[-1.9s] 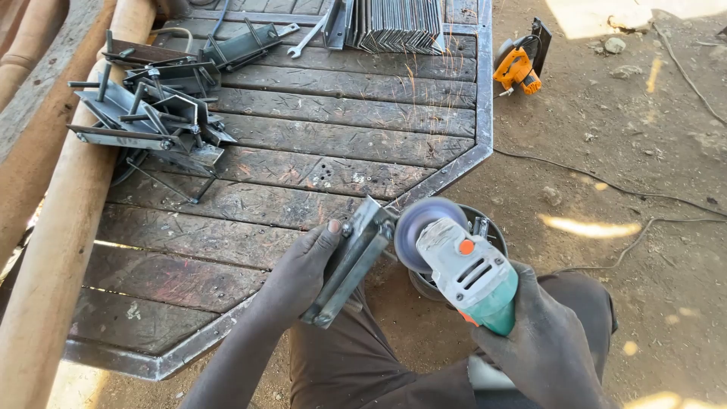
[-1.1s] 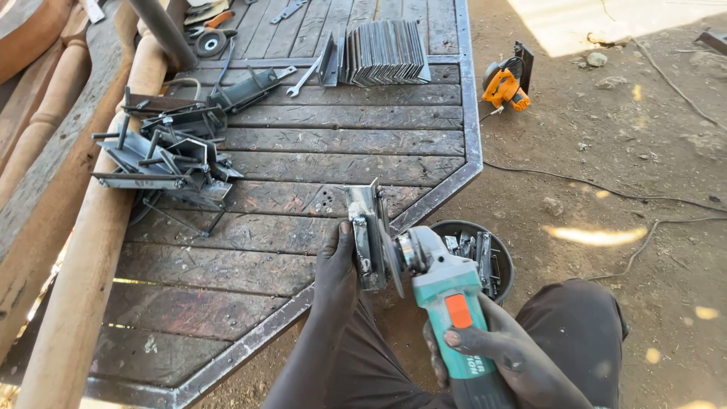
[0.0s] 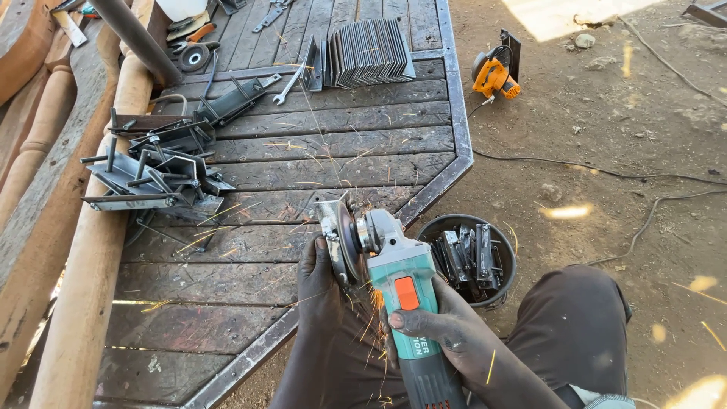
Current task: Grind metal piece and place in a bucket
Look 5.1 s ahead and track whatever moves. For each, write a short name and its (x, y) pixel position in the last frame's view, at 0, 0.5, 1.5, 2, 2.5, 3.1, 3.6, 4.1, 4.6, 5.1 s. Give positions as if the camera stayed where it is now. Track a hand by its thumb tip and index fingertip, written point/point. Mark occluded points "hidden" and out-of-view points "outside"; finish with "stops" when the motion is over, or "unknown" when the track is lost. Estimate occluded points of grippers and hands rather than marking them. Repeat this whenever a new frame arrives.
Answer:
teal angle grinder: (407, 295) (402, 291) (397, 304) (394, 302) (391, 299) (387, 304) (467, 267) (462, 260) (468, 262) (445, 298)
welded steel bracket with bolts: (335, 241) (331, 239) (324, 251) (322, 251) (319, 251) (315, 253) (346, 275) (365, 282) (353, 281) (353, 267)
left hand: (322, 239)/(337, 247) (319, 243)/(333, 246) (309, 249)/(325, 249) (309, 249)/(323, 253) (307, 252)/(320, 249) (305, 254)/(321, 261) (319, 256)/(344, 254) (331, 252)/(372, 263) (327, 249)/(365, 266) (324, 234)/(362, 251)
right hand: (392, 319)/(383, 284) (386, 315)/(375, 277) (383, 331)/(378, 294) (378, 328)/(375, 290) (376, 325)/(371, 283) (370, 332)/(369, 279) (438, 291)/(464, 250) (440, 285)/(474, 249) (440, 290)/(464, 248) (422, 330)/(428, 264)

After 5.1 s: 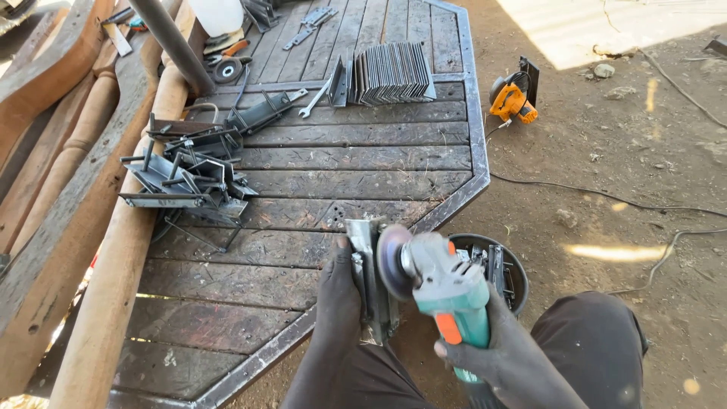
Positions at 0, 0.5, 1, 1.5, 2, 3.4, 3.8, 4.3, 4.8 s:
teal angle grinder: (460, 316) (476, 318) (497, 331) (503, 319) (519, 330) (485, 314) (500, 298) (497, 286) (476, 326)
welded steel bracket with bolts: (370, 278) (395, 280) (409, 273) (413, 283) (420, 280) (400, 271) (388, 271) (402, 281) (384, 262)
left hand: (345, 244)/(380, 264) (376, 235)/(399, 266) (392, 225)/(413, 255) (398, 233)/(416, 262) (407, 231)/(418, 266) (381, 226)/(415, 249) (359, 228)/(386, 254) (384, 232)/(407, 262) (362, 221)/(391, 230)
right hand: (437, 346)/(445, 282) (449, 347)/(459, 280) (477, 360)/(475, 291) (479, 342)/(482, 285) (498, 354)/(494, 294) (474, 343)/(491, 295) (479, 325)/(503, 287) (478, 309)/(503, 271) (469, 355)/(479, 297)

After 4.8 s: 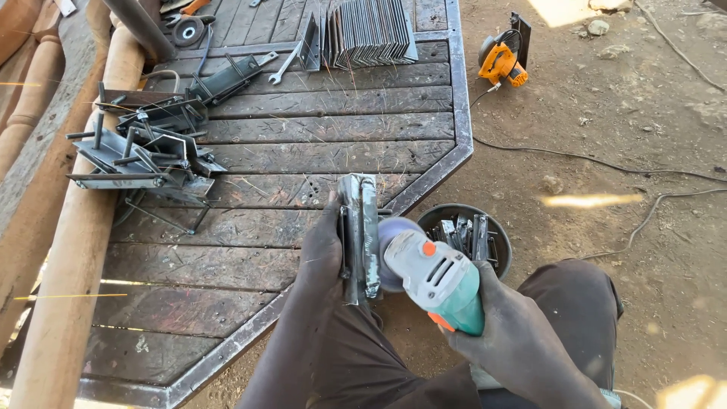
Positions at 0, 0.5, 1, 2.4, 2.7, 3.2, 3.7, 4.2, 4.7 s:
teal angle grinder: (454, 301) (458, 313) (457, 318) (455, 289) (461, 286) (459, 298) (477, 308) (442, 291) (418, 291)
welded steel bracket with bolts: (360, 239) (343, 227) (325, 225) (314, 244) (304, 236) (293, 259) (314, 253) (332, 251) (330, 250)
left hand: (335, 197)/(368, 205) (312, 200)/(333, 210) (284, 193)/(310, 200) (301, 232)/(301, 235) (287, 238)/(286, 223) (275, 277)/(259, 312) (317, 285)/(292, 242) (317, 244)/(311, 249) (315, 241)/(311, 263)
right hand: (447, 331)/(458, 271) (447, 347)/(454, 282) (445, 350)/(461, 285) (434, 315)/(467, 275) (440, 313)/(473, 279) (431, 321)/(450, 271) (447, 333)/(470, 283) (420, 315)/(458, 288) (399, 315)/(437, 293)

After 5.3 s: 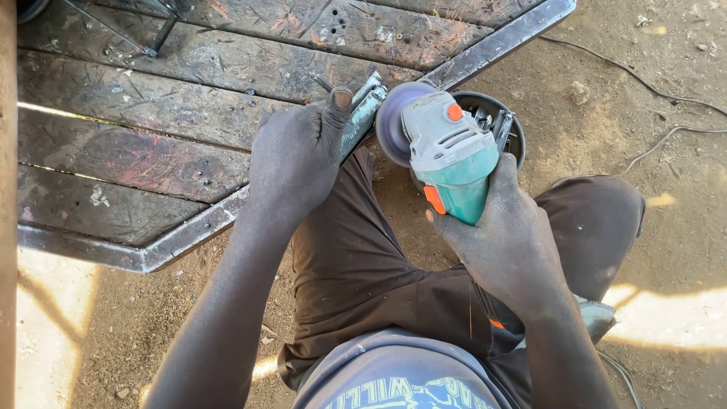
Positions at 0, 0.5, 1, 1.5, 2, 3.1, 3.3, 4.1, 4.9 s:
teal angle grinder: (460, 187) (450, 193) (450, 196) (441, 204) (461, 183) (479, 172) (488, 166) (533, 202) (528, 239)
welded steel bracket with bolts: (358, 116) (360, 114) (358, 114) (357, 111) (354, 116) (350, 115) (355, 117) (370, 147) (419, 147)
left hand: (344, 95)/(323, 152) (345, 102)/(312, 152) (345, 106)/(308, 151) (333, 101)/(305, 148) (334, 100)/(304, 147) (359, 116)/(321, 144) (349, 111)/(313, 145) (343, 107)/(356, 152) (428, 111)/(410, 150)
right hand: (433, 212)/(485, 191) (423, 219)/(468, 186) (424, 226)/(464, 187) (421, 232)/(457, 200) (433, 208)/(479, 173) (449, 198)/(501, 167) (456, 186)/(502, 146) (503, 220)/(510, 181) (518, 262)/(496, 235)

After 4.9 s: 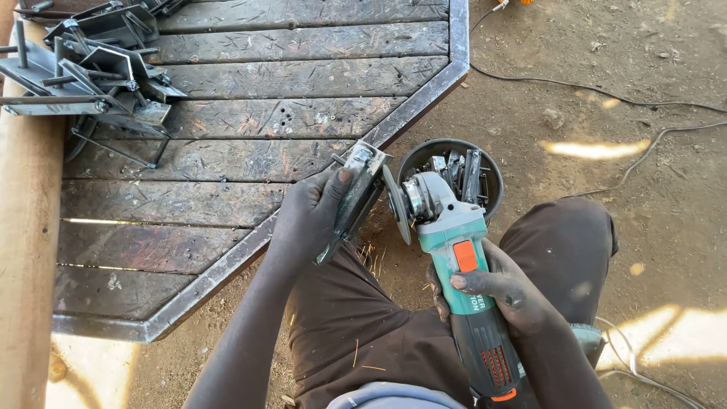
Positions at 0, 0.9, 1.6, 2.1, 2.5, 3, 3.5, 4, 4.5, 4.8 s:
teal angle grinder: (463, 261) (477, 269) (484, 254) (489, 253) (492, 251) (479, 256) (485, 256) (479, 261) (454, 268) (473, 256)
welded steel bracket with bolts: (352, 199) (348, 201) (331, 178) (371, 135) (376, 135) (362, 129) (331, 138) (312, 136) (329, 140) (310, 143)
left hand: (349, 170)/(349, 202) (345, 221)/(324, 213) (324, 175)/(334, 166) (341, 124)/(366, 117) (372, 123)/(366, 113) (353, 117)/(342, 103) (314, 93)/(314, 107) (241, 87)/(282, 88) (245, 96)/(312, 92) (226, 108)/(283, 98)
right hand: (453, 284)/(440, 263) (467, 294)/(459, 246) (468, 276)/(459, 238) (488, 269)/(458, 252) (486, 267)/(464, 257) (466, 277)/(466, 241) (468, 276)/(471, 247) (453, 278)/(470, 228) (432, 287)/(444, 236) (452, 275)/(466, 230)

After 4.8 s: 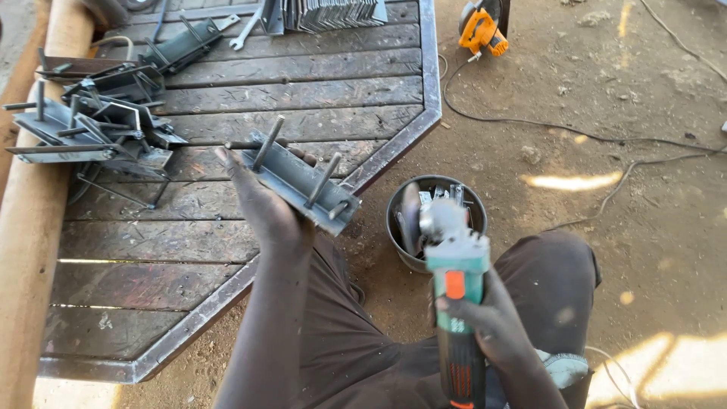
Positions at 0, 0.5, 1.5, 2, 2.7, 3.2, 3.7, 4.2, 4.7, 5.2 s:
teal angle grinder: (458, 286) (564, 226) (524, 207) (511, 223) (500, 227) (511, 242) (510, 240) (507, 237) (498, 234) (506, 237)
welded steel bracket with bolts: (301, 185) (408, 275) hidden hidden hidden hidden hidden hidden hidden hidden
welded steel bracket with bolts: (136, 167) (136, 167) (136, 167) (136, 167) (139, 245) (145, 267) (141, 268) (22, 263) (241, 191) (268, 184)
welded steel bracket with bolts: hidden hidden hidden hidden (123, 202) (139, 235) stops
left hand: (226, 157)/(278, 147) (397, 237)/(395, 256) (247, 187)/(255, 175) (120, 175)/(126, 169) (101, 235)/(116, 218) (134, 233)/(140, 249) (112, 245)/(111, 266) (44, 247)/(16, 221) (223, 176)/(243, 174) (266, 157)/(258, 165)
right hand: (438, 306)/(450, 262) (555, 227)/(539, 225) (520, 202)/(506, 204) (503, 219)/(490, 223) (496, 223)/(484, 221) (504, 242)/(492, 239) (502, 240)/(494, 239) (500, 235)/(490, 232) (492, 233)/(484, 228) (499, 234)/(489, 232)

